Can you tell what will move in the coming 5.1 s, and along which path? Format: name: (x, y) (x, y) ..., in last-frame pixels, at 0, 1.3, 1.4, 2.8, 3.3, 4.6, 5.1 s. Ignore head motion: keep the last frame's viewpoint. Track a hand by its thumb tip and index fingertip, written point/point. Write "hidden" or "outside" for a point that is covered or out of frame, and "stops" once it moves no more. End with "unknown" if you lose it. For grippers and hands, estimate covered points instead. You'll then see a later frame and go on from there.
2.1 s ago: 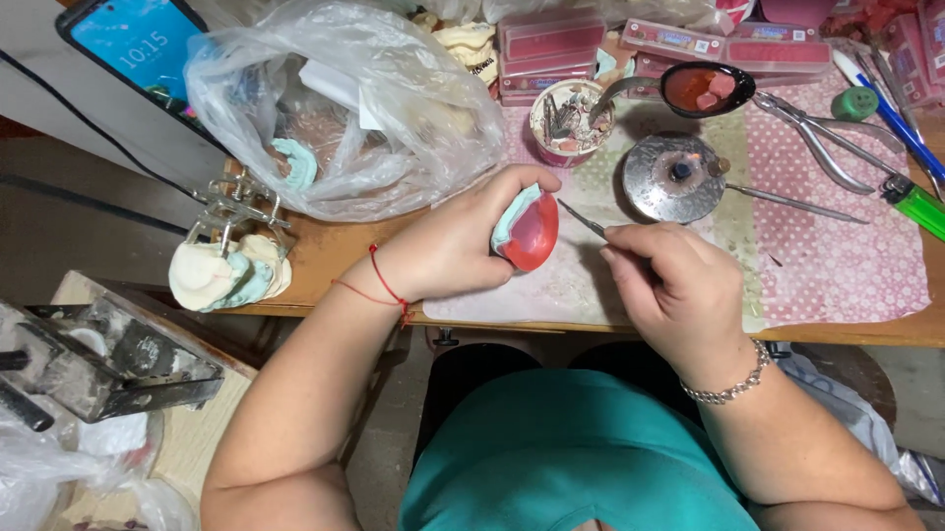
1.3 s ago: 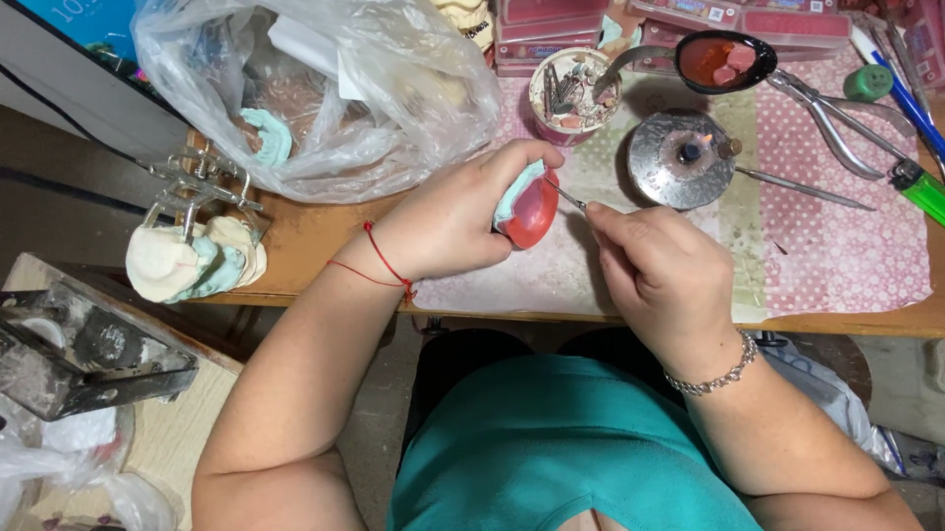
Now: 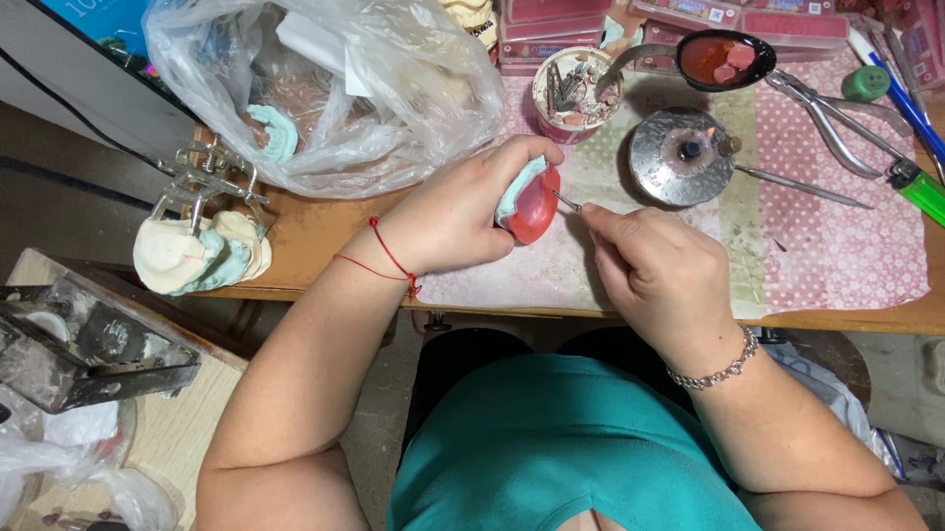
metal wax knife: (582, 209) (568, 220) (568, 221) (579, 229) (585, 229) (592, 236) (594, 240)
left hand: (506, 237)/(561, 152) (504, 233)/(556, 146) (504, 233)/(556, 146) (514, 224)/(556, 139) (526, 214)/(553, 138) (521, 202)/(563, 140) (520, 199)/(559, 137)

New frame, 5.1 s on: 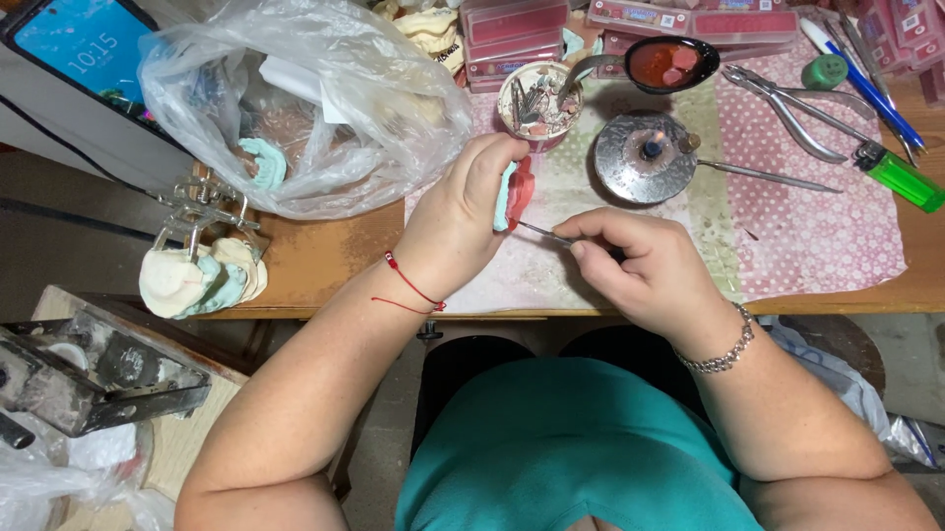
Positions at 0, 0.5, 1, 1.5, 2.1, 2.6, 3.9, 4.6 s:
dental cast with red wax rim: (512, 195) (510, 210) (508, 225) (503, 225) (510, 221) (511, 219) (530, 242) (516, 228)
metal wax knife: (564, 240) (568, 242) (618, 231) (817, 163) outside outside (559, 174) (777, 5)
long pink wax strip: hidden (540, 219) (582, 231) (735, 168) (730, 35) (673, 48) stops
left hand: (496, 207)/(522, 146) (508, 259)/(539, 159) (504, 277)/(543, 179) (513, 275)/(523, 176) (520, 266)/(531, 173) (520, 265)/(531, 172) (503, 277)/(543, 194) (505, 273)/(531, 180)
right hand: (577, 241)/(561, 231) (544, 253)/(531, 213) (598, 249)/(594, 246) (746, 181)/(774, 149) (738, 22)/(743, 16) (716, 13)/(727, 6) (575, 191)/(574, 169) (702, 28)/(720, 23)

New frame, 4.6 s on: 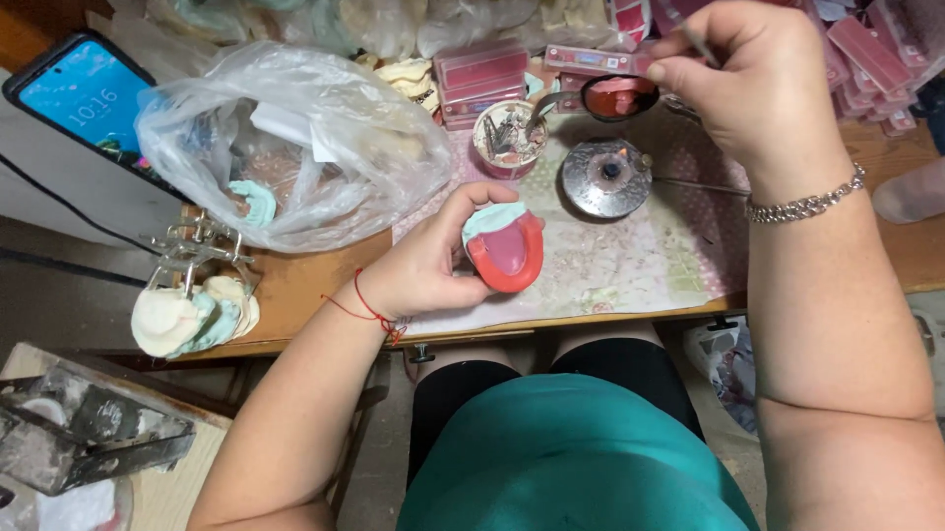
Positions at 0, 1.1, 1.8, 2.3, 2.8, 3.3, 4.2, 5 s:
metal wax knife: (703, 49) (507, 229) (684, 51) (684, 56) (656, 78) (579, 208) (560, 202) (526, 217)
left hand: (496, 288)/(514, 203) (504, 283)/(515, 200) (494, 293)/(520, 213) (490, 291)/(519, 212) (505, 290)/(519, 200) (502, 286)/(507, 186) (499, 284)/(496, 176) (501, 294)/(510, 204)
right hand: (646, 69)/(660, 65) (528, 238)/(527, 215) (660, 79)/(645, 59) (650, 79)/(643, 56) (664, 82)/(650, 69) (551, 239)/(565, 234) (567, 208)/(538, 199) (521, 307)/(554, 228)

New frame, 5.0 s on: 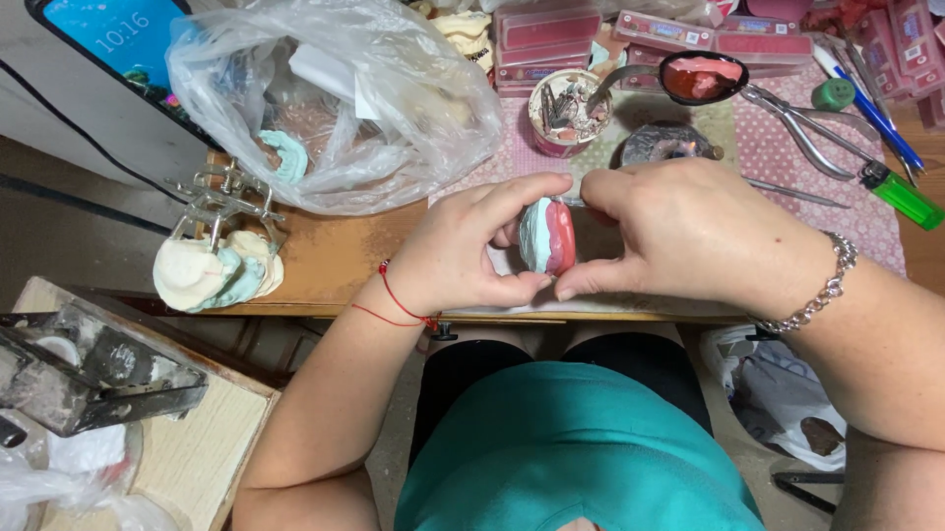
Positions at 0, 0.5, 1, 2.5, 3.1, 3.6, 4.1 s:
dental cast with red wax rim: (548, 236) (545, 237) (546, 235) (545, 227) (544, 222) (545, 213) (555, 213)
metal wax knife: (577, 202) (573, 205) (577, 211) (581, 230) (580, 234) (582, 232) (596, 219)
left hand: (540, 282)/(565, 187) (538, 282)/(563, 189) (539, 280)/(564, 189) (541, 275)/(559, 179) (536, 267)/(560, 173) (541, 259)/(557, 162) (556, 271)/(562, 160)
right hand: (561, 299)/(605, 217) (561, 295)/(611, 228) (561, 291)/(616, 237) (559, 295)/(619, 245) (562, 275)/(624, 248) (561, 267)/(626, 242) (577, 275)/(641, 235)

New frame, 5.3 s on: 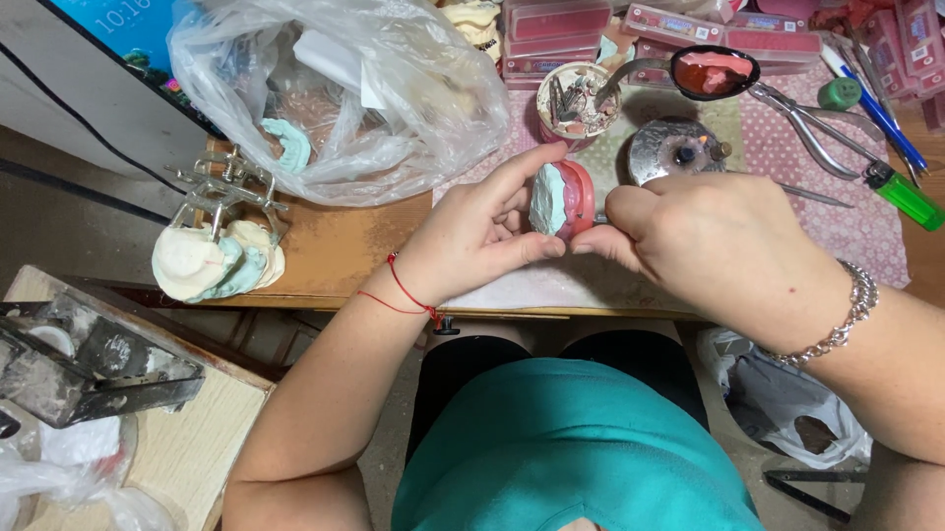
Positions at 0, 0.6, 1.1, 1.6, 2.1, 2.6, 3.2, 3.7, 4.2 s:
dental cast with red wax rim: (563, 201) (566, 202) (565, 199) (562, 194) (558, 188) (555, 186) (552, 183) (547, 180) (542, 176)
metal wax knife: (602, 220) (609, 211) (605, 211) (601, 208) (595, 204) (591, 200) (584, 200) (581, 207) (574, 206)
left hand: (562, 250)/(560, 152) (563, 258)/(566, 155) (565, 254)/(564, 158) (563, 245)/(559, 155) (562, 237)/(556, 155) (560, 225)/(554, 160) (554, 215)/(549, 159) (550, 208)/(544, 154) (546, 202)/(536, 151)
right hand: (583, 248)/(644, 227) (585, 255)/(655, 224) (583, 244)/(649, 223) (577, 229)/(647, 219) (570, 229)/(642, 216) (555, 255)/(637, 212) (554, 237)/(629, 213) (553, 232)/(623, 213) (547, 226)/(615, 217)

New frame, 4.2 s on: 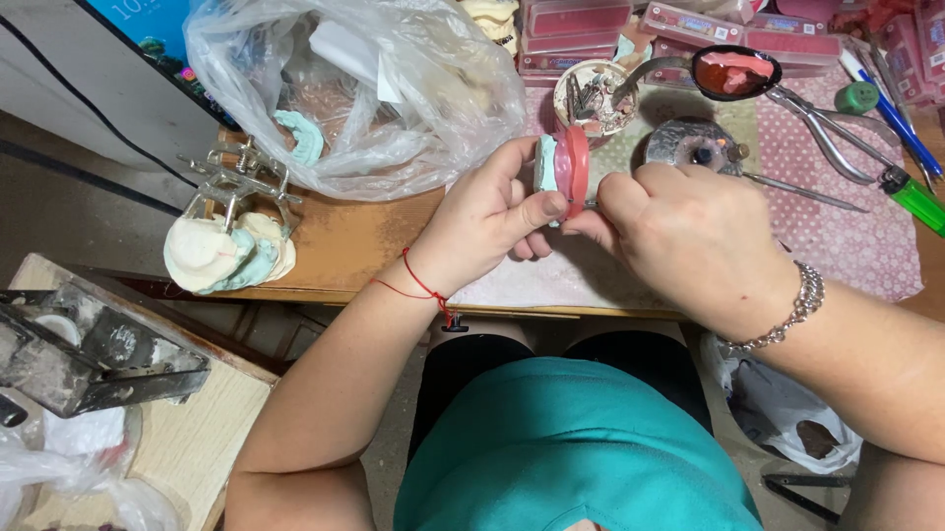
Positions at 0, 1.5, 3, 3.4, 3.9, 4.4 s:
dental cast with red wax rim: (561, 173) (574, 194) (586, 217) (561, 193) stops
metal wax knife: (592, 204) hidden outside outside outside hidden
left hand: (566, 199)/(553, 148) (570, 213)/(583, 179) (583, 273)/(612, 177) (571, 250)/(577, 148) stops
right hand: (565, 223)/(634, 216) (580, 261)/(589, 121) outside outside outside outside

